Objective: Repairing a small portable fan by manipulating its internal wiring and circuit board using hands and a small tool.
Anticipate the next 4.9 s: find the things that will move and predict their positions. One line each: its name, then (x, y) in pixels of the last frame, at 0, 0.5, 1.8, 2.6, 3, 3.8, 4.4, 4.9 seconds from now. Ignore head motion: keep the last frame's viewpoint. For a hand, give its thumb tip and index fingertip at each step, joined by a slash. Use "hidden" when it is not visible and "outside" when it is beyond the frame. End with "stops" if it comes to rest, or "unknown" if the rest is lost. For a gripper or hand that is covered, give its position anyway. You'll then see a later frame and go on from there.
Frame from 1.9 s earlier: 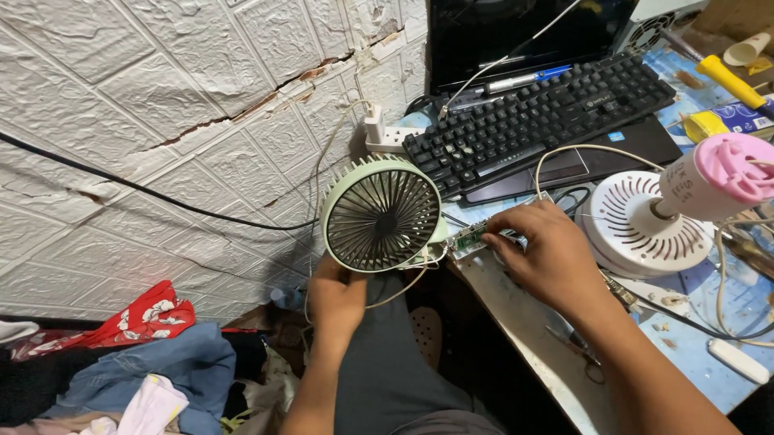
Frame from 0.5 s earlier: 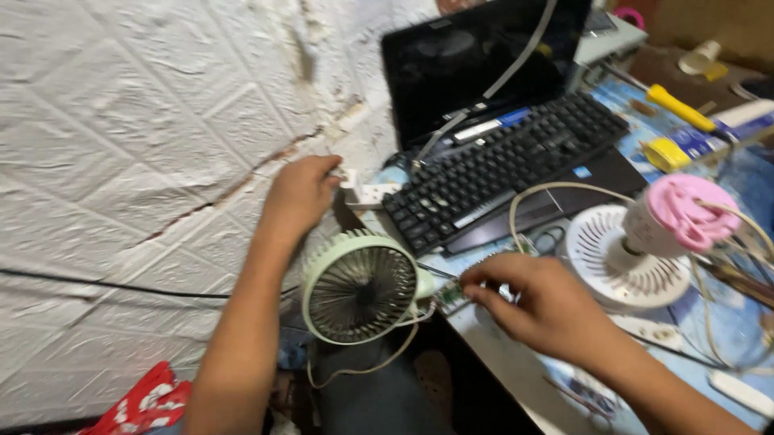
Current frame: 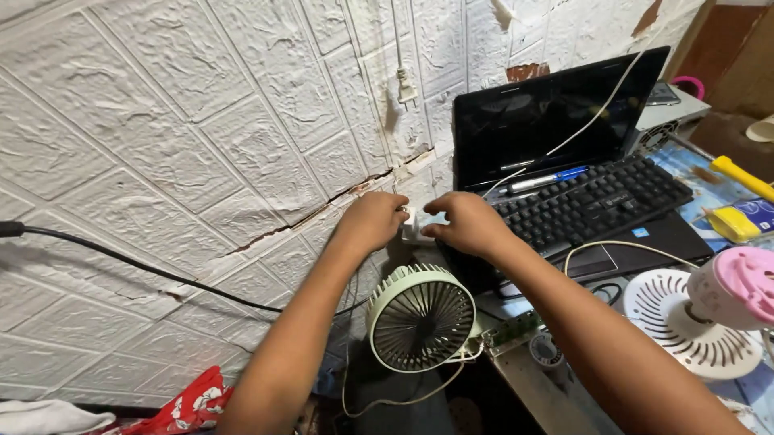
left hand: (401, 215)/(407, 202) (405, 216)/(409, 212) (404, 218)/(407, 210) (406, 219)/(407, 215) (405, 219)/(408, 206) (378, 321)/(373, 277) (380, 303)/(384, 269) (377, 321)/(367, 270)
right hand: (426, 227)/(427, 212) (409, 230)/(412, 214) (471, 202)/(473, 204) (464, 205)/(465, 204) (464, 213)/(459, 213) (460, 282)/(444, 274) (463, 287)/(452, 277) (467, 284)/(454, 272)

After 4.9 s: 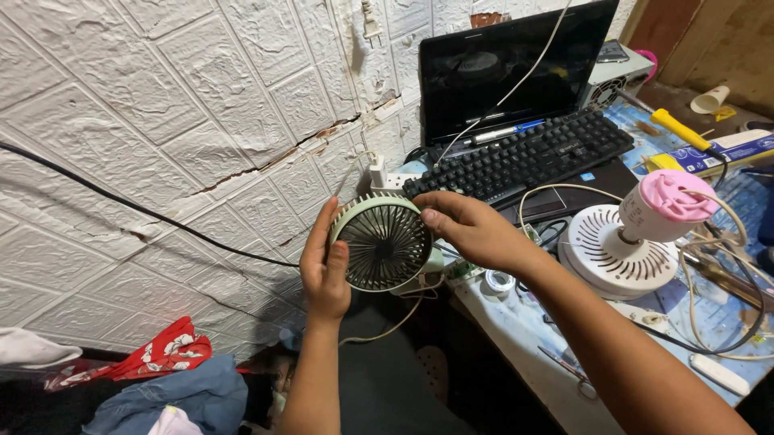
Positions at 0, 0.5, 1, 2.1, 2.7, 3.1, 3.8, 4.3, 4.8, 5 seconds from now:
left hand: (340, 241)/(331, 199) (302, 284)/(299, 266) (379, 287)/(367, 272) (378, 271)/(370, 253) (375, 271)/(368, 255) (375, 272)/(370, 258) (376, 272)/(372, 261) (376, 273)/(375, 264) (374, 286)/(374, 280) (385, 325)/(373, 313)
right hand: (424, 208)/(415, 203) (455, 233)/(445, 220) (466, 290)/(465, 285) (440, 288)/(443, 286) (440, 289)/(440, 287) (441, 287)/(440, 286) (440, 285)/(440, 286) (441, 284)/(442, 285) (467, 264)/(467, 267) (522, 278)/(528, 275)

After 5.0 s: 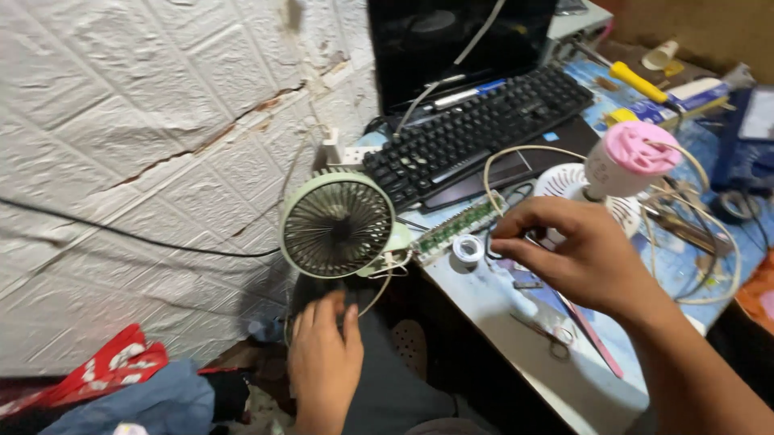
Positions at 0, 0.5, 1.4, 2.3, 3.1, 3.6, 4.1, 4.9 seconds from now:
left hand: (355, 310)/(342, 299) (492, 336)/(487, 330) (294, 225)/(261, 187) (285, 222)/(279, 194) (494, 320)/(491, 316) (520, 328)/(518, 321) (525, 323)/(524, 316) (527, 297)/(525, 293)
right hand: (494, 249)/(499, 246) (632, 343)/(631, 343) (608, 339)/(603, 343) (603, 344)/(600, 347) (626, 348)/(625, 353) (634, 348)/(632, 350) (634, 350)/(641, 350) (677, 330)/(661, 328)

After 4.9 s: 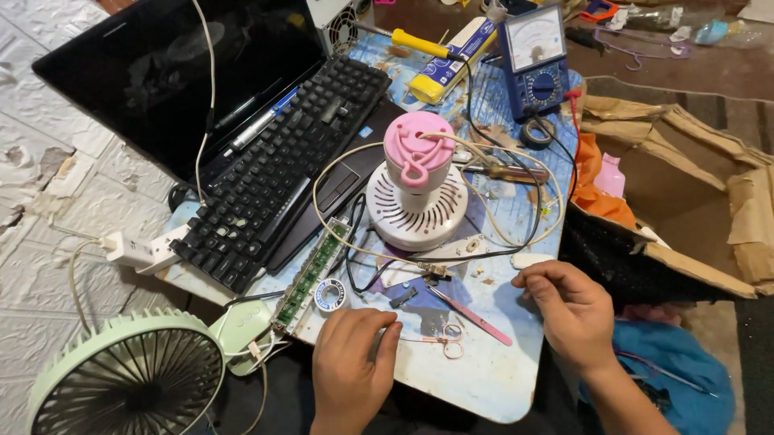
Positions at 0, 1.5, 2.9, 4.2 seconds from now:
white power cord with inline switch: (490, 163) (494, 165) (456, 67) (457, 258)
left hand: (396, 326)/(395, 319) (385, 277)/(404, 264) (367, 276)/(376, 279) (399, 321)/(395, 309)
right hand: (534, 277)/(523, 279) (500, 178)/(497, 173) (483, 71)/(471, 62) (467, 275)/(461, 261)

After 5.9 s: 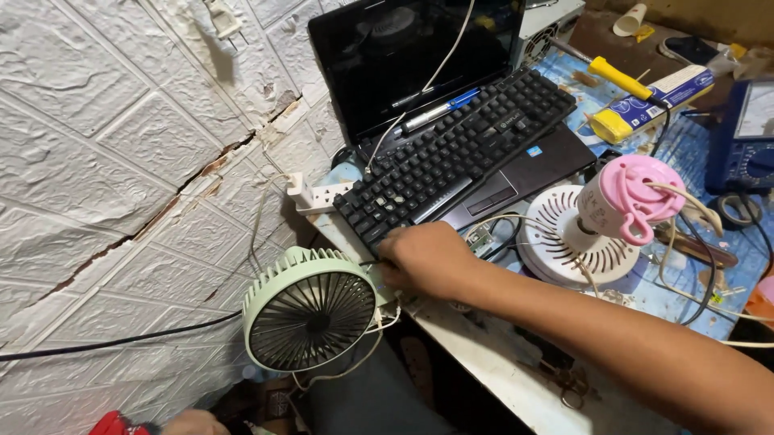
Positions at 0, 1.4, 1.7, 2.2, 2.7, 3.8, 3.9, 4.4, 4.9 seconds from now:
black power cord with plug: (373, 262) (338, 224) (337, 171) (335, 165) (333, 170) (325, 197) stops
right hand: (388, 267)/(393, 259) (411, 189)/(408, 191) (420, 176)/(419, 174) (413, 175)/(413, 171) (410, 173)/(411, 170) (421, 242)/(420, 226) (435, 267)/(445, 259) (630, 399)/(621, 387) (637, 383)/(637, 375)

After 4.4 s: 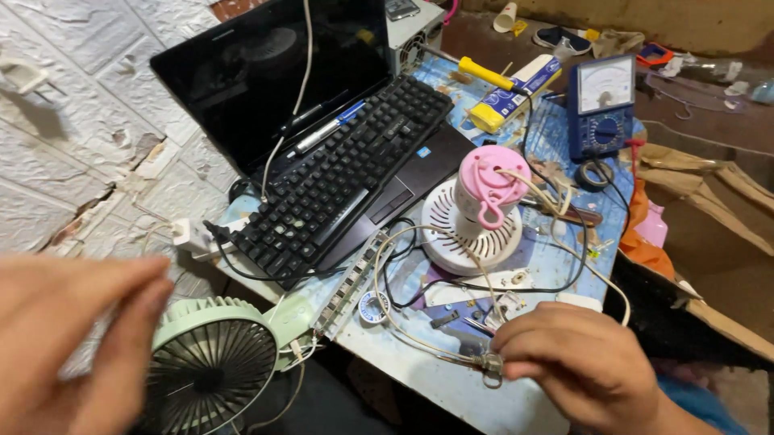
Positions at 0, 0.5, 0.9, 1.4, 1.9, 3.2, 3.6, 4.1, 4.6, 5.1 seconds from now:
white power cord with inline switch: (496, 317) (496, 317) (496, 317) (496, 317) (496, 317) (526, 314) (508, 334) (500, 337) (508, 338) (529, 336)
left hand: (169, 283)/(173, 261) (452, 396)/(440, 388) (464, 372)/(459, 347) (452, 361)/(451, 347) (466, 372)/(463, 351) (501, 349)/(490, 329) (511, 344)/(493, 315) (484, 349)/(483, 315) (492, 348)/(493, 312) (505, 341)/(510, 308)
right hand: (508, 373)/(504, 363) (539, 348)/(539, 341) (512, 381)/(513, 365) (527, 367)/(531, 352) (539, 349)/(540, 338) (541, 327)/(540, 322) (532, 337)/(528, 332) (525, 343)/(520, 338) (533, 347)/(527, 338) (530, 362)/(537, 330)

